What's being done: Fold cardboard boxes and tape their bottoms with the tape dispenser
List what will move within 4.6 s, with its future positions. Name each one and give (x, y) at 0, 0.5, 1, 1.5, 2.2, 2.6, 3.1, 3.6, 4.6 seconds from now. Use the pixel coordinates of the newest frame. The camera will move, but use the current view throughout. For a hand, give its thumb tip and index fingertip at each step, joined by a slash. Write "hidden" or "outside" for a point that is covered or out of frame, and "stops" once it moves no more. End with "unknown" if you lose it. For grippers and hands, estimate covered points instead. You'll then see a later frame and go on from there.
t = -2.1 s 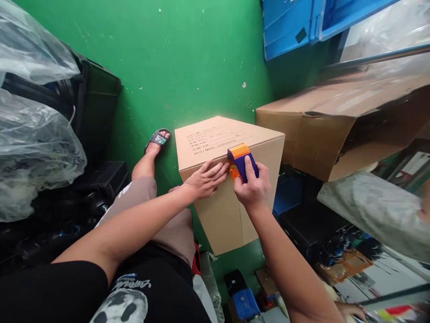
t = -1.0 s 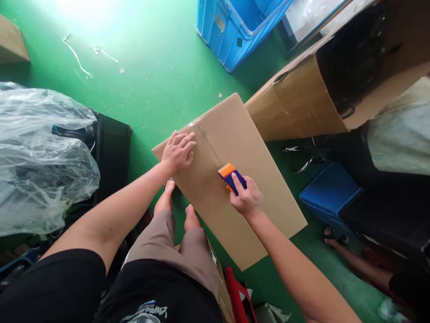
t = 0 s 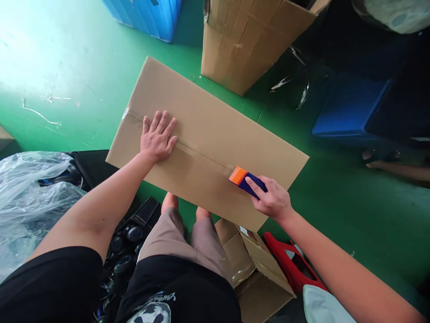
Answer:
orange and blue tape dispenser: (247, 182) (252, 181) (268, 190) (307, 209) (304, 207) (295, 200) (298, 203) (303, 205) (279, 215)
left hand: (176, 139)/(175, 119) (226, 181)/(241, 153) (218, 176)/(234, 150) (218, 174)/(231, 146) (227, 176)/(229, 142) (236, 186)/(248, 158) (274, 201)/(288, 187) (272, 201)/(285, 187) (275, 199)/(277, 187)
right hand: (255, 194)/(246, 178) (254, 191)/(246, 178) (268, 198)/(259, 186) (304, 216)/(296, 205) (300, 214)/(294, 203) (291, 208)/(284, 196) (292, 209)/(287, 197) (296, 211)/(289, 200) (271, 221)/(271, 210)

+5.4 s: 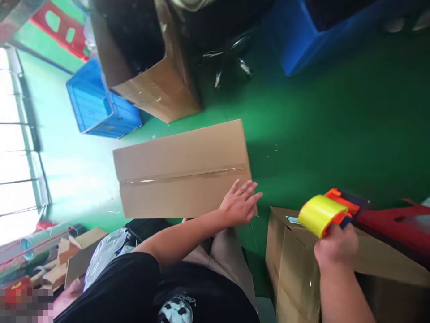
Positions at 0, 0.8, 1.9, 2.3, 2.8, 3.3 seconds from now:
left hand: (253, 207)/(258, 193) (134, 190)/(130, 180) (135, 192)/(132, 180) (132, 191)/(129, 180) (129, 189)/(126, 178) (191, 179)/(176, 172)

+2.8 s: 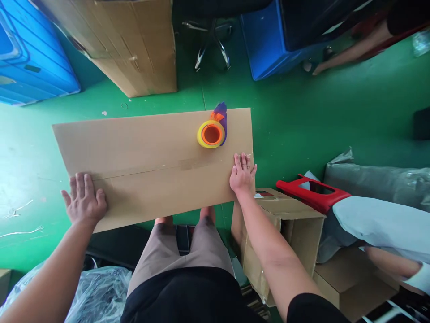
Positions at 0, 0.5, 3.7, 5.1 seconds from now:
orange and blue tape dispenser: (213, 129) (213, 129) hidden outside
left hand: (101, 189)/(86, 174) (196, 168)/(172, 161) (97, 220)/(102, 208) outside

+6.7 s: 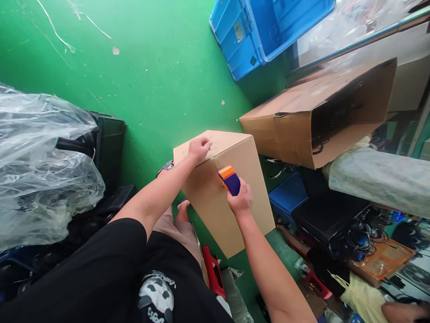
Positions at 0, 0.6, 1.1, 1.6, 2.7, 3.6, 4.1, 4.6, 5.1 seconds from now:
orange and blue tape dispenser: (230, 179) (229, 180) (229, 179) (229, 178) (244, 218) (248, 230) (253, 242) stops
left hand: (210, 144)/(209, 148) (208, 151)/(208, 153) (209, 155)/(208, 155) (215, 163)/(215, 152) (214, 167)/(204, 145) (225, 204)/(246, 187) (228, 205)/(246, 187) (231, 207)/(245, 185) (232, 203)/(245, 185)
right hand: (230, 190)/(239, 180) (230, 189)/(238, 179) (230, 190)/(238, 179) (229, 189)/(238, 178) (245, 228)/(252, 220) (249, 238)/(253, 229) (254, 249)/(257, 242) (250, 246)/(252, 238) (252, 247)/(252, 240)

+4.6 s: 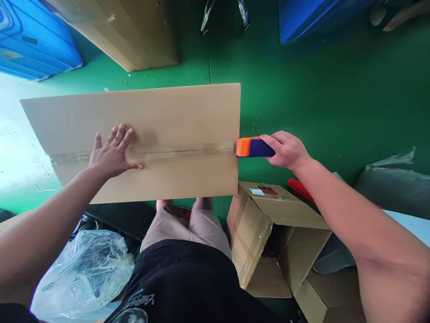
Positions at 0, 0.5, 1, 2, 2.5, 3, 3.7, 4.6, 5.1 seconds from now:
orange and blue tape dispenser: (255, 147) (266, 147) (254, 144) (262, 176) (265, 169) (268, 161) (254, 156) outside outside
left hand: (147, 164)/(131, 130) (143, 161)/(129, 130) (151, 162)/(141, 131) (244, 156)/(246, 149) (94, 148)/(79, 136) (134, 147)/(115, 144) (220, 158)/(217, 138) outside unknown
right hand: (265, 154)/(259, 142) (274, 151)/(269, 141) (268, 146)/(257, 136) (258, 176)/(268, 181) unknown

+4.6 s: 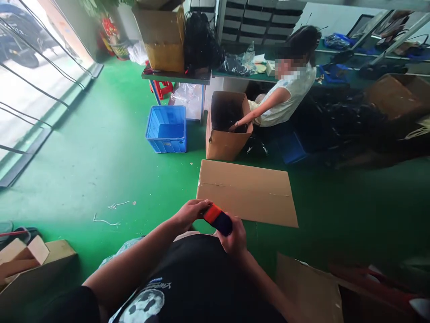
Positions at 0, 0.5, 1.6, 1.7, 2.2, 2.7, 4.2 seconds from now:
orange and blue tape dispenser: (218, 219) (208, 191) (190, 201) (190, 201) (194, 203) (194, 201) (190, 220)
left hand: (212, 201)/(214, 205) (204, 178)/(201, 181) (203, 153)/(203, 155) (203, 154)/(203, 155) (204, 156)/(203, 157) (201, 153)/(202, 154) unknown
right hand: (220, 227)/(225, 215) (209, 201)/(217, 189) (185, 205)/(193, 204) (186, 206)/(194, 204) (189, 208)/(198, 205) (190, 207)/(198, 204) (185, 227)/(193, 224)

